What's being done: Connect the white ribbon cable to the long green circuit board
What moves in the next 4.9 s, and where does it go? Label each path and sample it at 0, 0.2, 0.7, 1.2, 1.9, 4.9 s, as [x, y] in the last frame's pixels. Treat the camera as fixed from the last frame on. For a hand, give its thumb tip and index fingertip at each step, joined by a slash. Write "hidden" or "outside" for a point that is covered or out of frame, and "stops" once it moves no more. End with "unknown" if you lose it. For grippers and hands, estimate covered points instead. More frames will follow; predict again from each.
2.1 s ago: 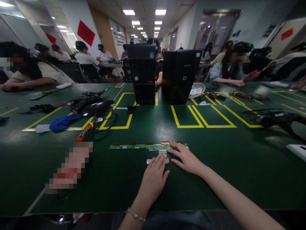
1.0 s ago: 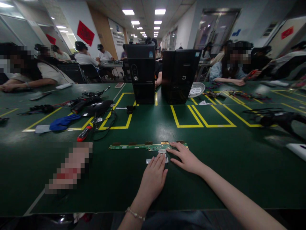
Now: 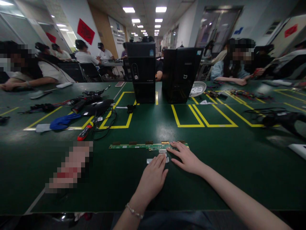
long green circuit board: [149, 146] [150, 146] [150, 146] [150, 147] [145, 146] [278, 147]
white ribbon cable with blue tip: [150, 161] [150, 160] [154, 183] [154, 183] [154, 169] hidden
left hand: [166, 169]/[167, 158] [166, 169]/[168, 158] [164, 167]/[168, 158] [165, 167]/[169, 155] [131, 173]/[134, 164] [133, 170]/[136, 161]
right hand: [172, 159]/[167, 149] [173, 160]/[167, 149] [173, 160]/[167, 149] [172, 160]/[167, 149] [170, 165]/[162, 156] unknown

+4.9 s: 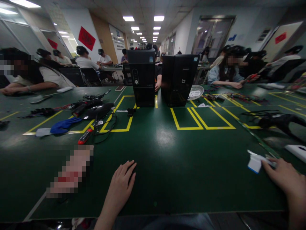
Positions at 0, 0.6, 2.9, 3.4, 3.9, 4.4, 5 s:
long green circuit board: [259, 139] [259, 139] [233, 153] [215, 150] [169, 153] [149, 156] [148, 156]
white ribbon cable with blue tip: hidden [190, 168] [158, 168] [158, 169] [158, 171] stops
left hand: [134, 174]/[137, 164] [134, 173]/[137, 163] [154, 179]/[159, 172] unknown

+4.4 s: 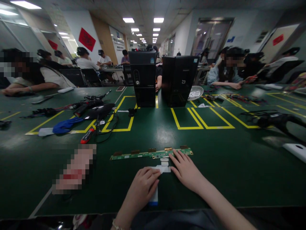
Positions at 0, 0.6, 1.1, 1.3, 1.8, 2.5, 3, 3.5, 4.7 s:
white ribbon cable with blue tip: [161, 171] [161, 171] [159, 194] [158, 195] [166, 168] [168, 166] [169, 167] [160, 194] [169, 167]
left hand: [157, 181]/[163, 173] [156, 180]/[162, 175] [166, 176]/[171, 166] [168, 175]/[172, 165] [170, 181]/[172, 165] [170, 180]/[171, 165] [170, 179]/[171, 164] [170, 179]/[172, 164] [174, 181]/[169, 164]
right hand: [172, 166]/[169, 155] [178, 154]/[168, 150] [176, 161]/[169, 154] [175, 162]/[169, 154] stops

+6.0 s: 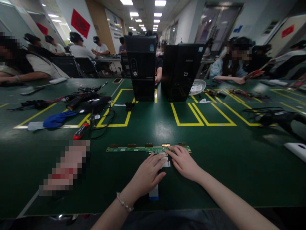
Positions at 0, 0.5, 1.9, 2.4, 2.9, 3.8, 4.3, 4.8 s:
long green circuit board: [149, 149] [149, 149] [246, 142] [256, 137] [257, 135] [264, 142] stops
white ribbon cable with blue tip: [154, 190] [154, 174] [233, 145] [244, 142] [248, 142] [248, 143] [248, 143] [249, 152]
left hand: [165, 172]/[168, 160] [143, 167]/[148, 160] [140, 164]/[142, 154] stops
right hand: [174, 159]/[166, 151] [173, 160]/[166, 151] [244, 158]/[246, 152] [258, 154]/[261, 151] [260, 154]/[263, 151] [262, 156]/[264, 154] [261, 156]/[263, 155] unknown

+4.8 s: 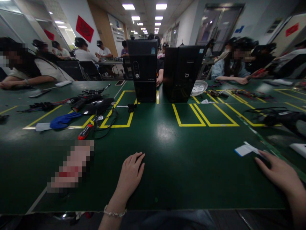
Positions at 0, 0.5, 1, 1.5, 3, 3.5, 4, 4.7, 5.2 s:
long green circuit board: [261, 137] [261, 137] [261, 137] [261, 137] [241, 151] hidden hidden [172, 144] [150, 151]
white ribbon cable with blue tip: [252, 153] [253, 163] [166, 165] [150, 173] stops

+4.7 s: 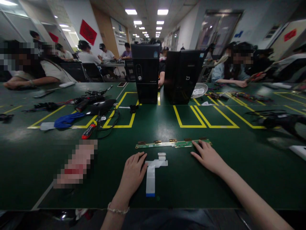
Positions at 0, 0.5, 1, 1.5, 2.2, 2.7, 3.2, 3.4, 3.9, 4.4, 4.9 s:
long green circuit board: [174, 144] [153, 149] [153, 150] [154, 149] [152, 148] stops
white ribbon cable with blue tip: [152, 172] [152, 172] [152, 172] [162, 164] [167, 164] [167, 163] [167, 163] [167, 163] [167, 163] [167, 163] [154, 172]
left hand: [145, 163]/[147, 154] [145, 163]/[146, 155] [145, 163]/[147, 155] [159, 168]/[163, 160] [167, 172]/[169, 162] [166, 170]/[169, 160] [166, 170]/[169, 160] [166, 169]/[169, 160] [167, 169]/[168, 159] [167, 169]/[168, 159] [143, 162]/[145, 155]
right hand: [192, 152]/[194, 142] [174, 158]/[174, 147] [182, 148]/[183, 151] [178, 162]/[172, 152] [175, 162]/[169, 151] stops

